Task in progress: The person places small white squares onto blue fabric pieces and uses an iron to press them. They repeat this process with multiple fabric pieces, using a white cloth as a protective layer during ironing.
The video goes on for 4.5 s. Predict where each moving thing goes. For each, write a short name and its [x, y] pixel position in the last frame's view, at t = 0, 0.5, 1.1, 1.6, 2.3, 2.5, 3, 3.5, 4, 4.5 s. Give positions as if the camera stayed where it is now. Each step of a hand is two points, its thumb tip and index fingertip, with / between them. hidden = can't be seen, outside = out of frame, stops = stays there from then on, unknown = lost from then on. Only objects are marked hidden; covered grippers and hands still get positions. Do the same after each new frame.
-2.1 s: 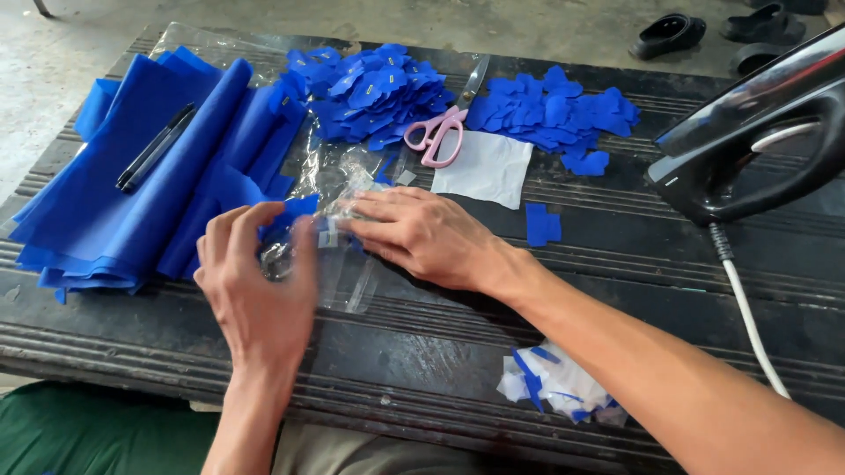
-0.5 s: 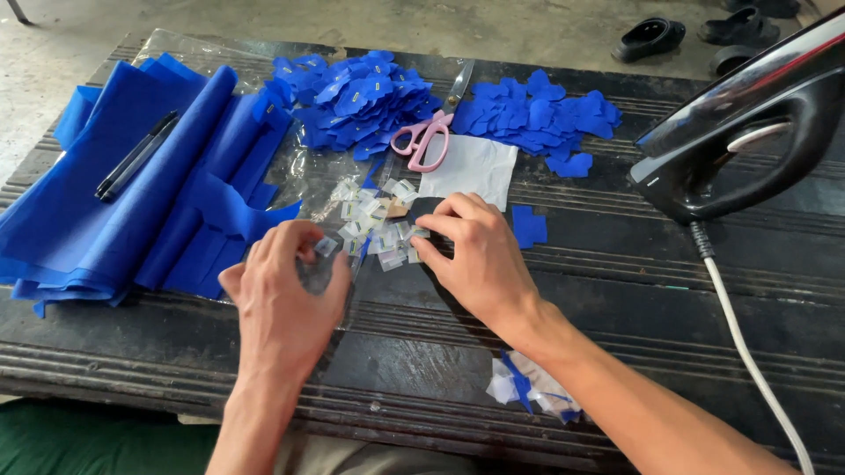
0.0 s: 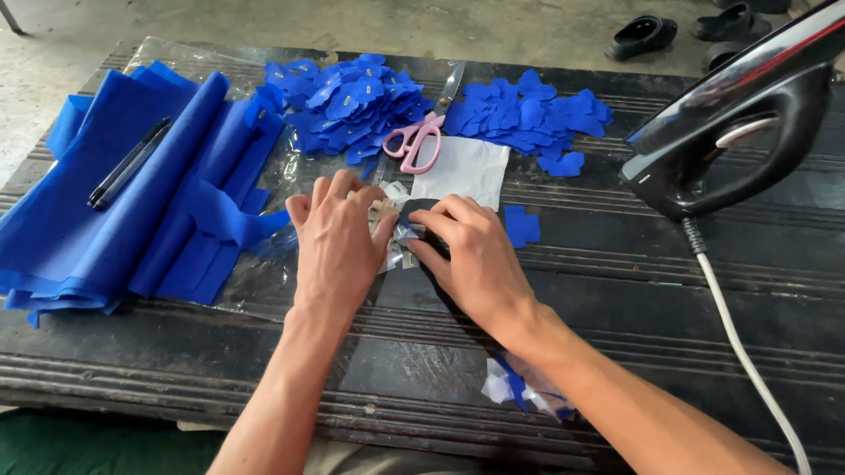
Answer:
small brown cardboard piece: [384, 208] [386, 208] [405, 203] [422, 202] [274, 164] stops
small white square label: hidden hidden hidden hidden hidden hidden [426, 228] [444, 219] [505, 207] [551, 204]
left hand: [391, 223]/[379, 202] [398, 224]/[380, 202] [418, 209]/[403, 193] [424, 231]/[408, 179] [345, 188]/[338, 175] [408, 215]/[410, 202] [403, 231]/[420, 198] [321, 179]/[347, 151] [392, 168]/[399, 177] [550, 201]/[557, 187]
right hand: [410, 240]/[411, 225] [416, 237]/[416, 233] [436, 202]/[427, 201] [439, 188]/[429, 182] [420, 236]/[419, 227] [424, 239]/[422, 234] [428, 226]/[428, 226] [442, 222]/[437, 212] [509, 212]/[505, 202] [545, 212]/[547, 194]

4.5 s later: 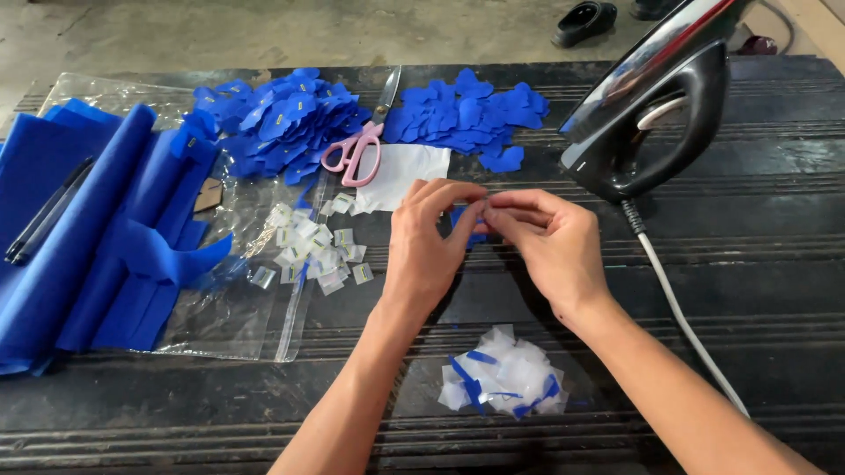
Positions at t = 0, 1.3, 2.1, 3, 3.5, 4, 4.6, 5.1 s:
small white square label: [485, 207] [477, 205] [472, 207] [467, 207] [478, 205] [473, 212] [479, 207] [463, 226]
left hand: [483, 205]/[487, 191] [472, 219]/[476, 206] [462, 211]/[466, 204] [461, 218]/[461, 206] [458, 233]/[452, 209] [457, 241]/[451, 217] stops
right hand: [481, 216]/[481, 197] [476, 211]/[479, 194] [474, 216]/[478, 200] [469, 218]/[466, 206] [477, 215]/[480, 202] [479, 222]/[476, 210] [481, 219]/[482, 206] [466, 236]/[464, 221]

